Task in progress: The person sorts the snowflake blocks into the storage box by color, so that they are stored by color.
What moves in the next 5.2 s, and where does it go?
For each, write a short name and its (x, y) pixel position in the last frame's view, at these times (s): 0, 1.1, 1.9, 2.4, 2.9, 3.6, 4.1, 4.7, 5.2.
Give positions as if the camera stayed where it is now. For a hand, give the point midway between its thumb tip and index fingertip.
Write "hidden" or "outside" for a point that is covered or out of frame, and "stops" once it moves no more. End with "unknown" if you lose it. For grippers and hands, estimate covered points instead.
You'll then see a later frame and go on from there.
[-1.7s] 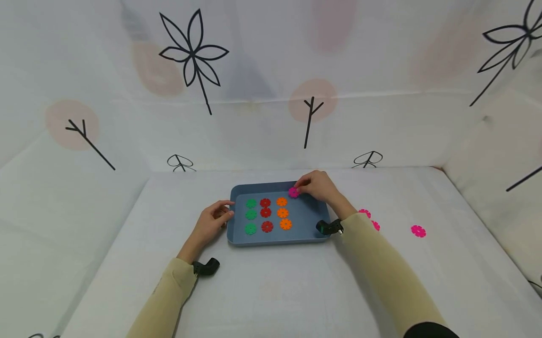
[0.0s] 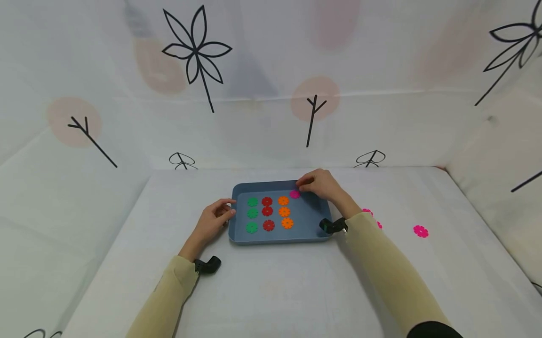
pink snowflake block: (368, 211) (368, 211) (368, 211) (366, 213) (368, 212) (368, 213) (365, 207) (351, 197) (329, 190)
right hand: (306, 187) (362, 193) (375, 212) (375, 212) (376, 213) (378, 210) (378, 203) (362, 194) (340, 187)

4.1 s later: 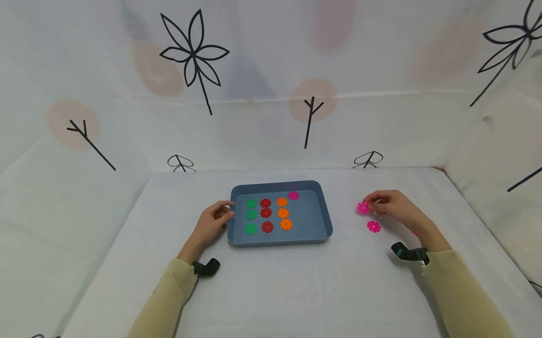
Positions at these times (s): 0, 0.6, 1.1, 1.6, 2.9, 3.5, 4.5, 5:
pink snowflake block: (363, 207) (348, 198) (327, 191) (306, 194) (295, 204) stops
right hand: (375, 204) (360, 195) (338, 187) (315, 191) (302, 200) (302, 200) (304, 194) (326, 183)

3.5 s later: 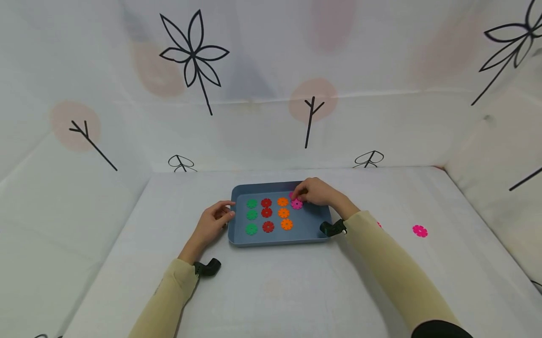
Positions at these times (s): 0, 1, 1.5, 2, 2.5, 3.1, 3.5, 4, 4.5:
right hand: (303, 199) (305, 194) (327, 183) (371, 202) (388, 222) (386, 227) (384, 226) (386, 226) (390, 226)

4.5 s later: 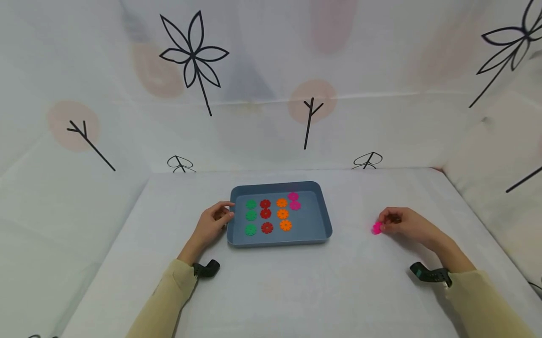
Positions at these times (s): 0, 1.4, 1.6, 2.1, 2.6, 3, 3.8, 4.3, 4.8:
pink snowflake block: (378, 227) (333, 195) (323, 193) (298, 195) (296, 202) (296, 210) (296, 214) stops
right hand: (389, 227) (343, 194) (333, 191) (308, 192) (305, 199) (305, 205) (305, 209) (304, 209) (302, 203)

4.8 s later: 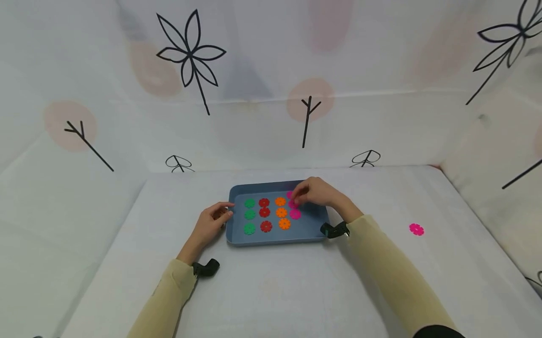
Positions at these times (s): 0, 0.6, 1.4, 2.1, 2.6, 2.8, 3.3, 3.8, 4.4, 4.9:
pink snowflake block: (417, 229) (417, 229) (417, 229) (417, 229) (414, 226) (414, 227) (415, 226) (415, 224) (385, 209) (360, 202)
right hand: (301, 202) (323, 190) (404, 203) (425, 224) (423, 227) (422, 227) (421, 227) (421, 222) (395, 207) (372, 200)

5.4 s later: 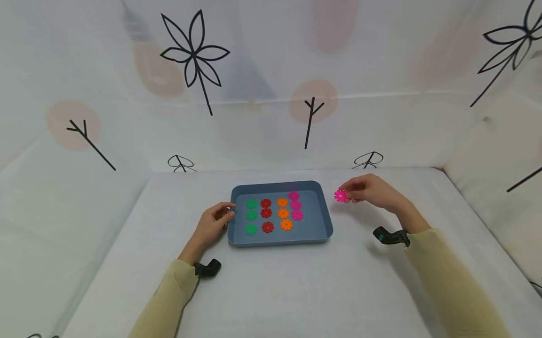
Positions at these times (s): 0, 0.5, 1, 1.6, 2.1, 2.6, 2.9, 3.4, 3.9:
pink snowflake block: (341, 195) (319, 199) (301, 203) (298, 215) (299, 218) (298, 219) (298, 222) stops
right hand: (351, 194) (327, 197) (308, 200) (305, 211) (307, 213) (307, 214) (307, 216) stops

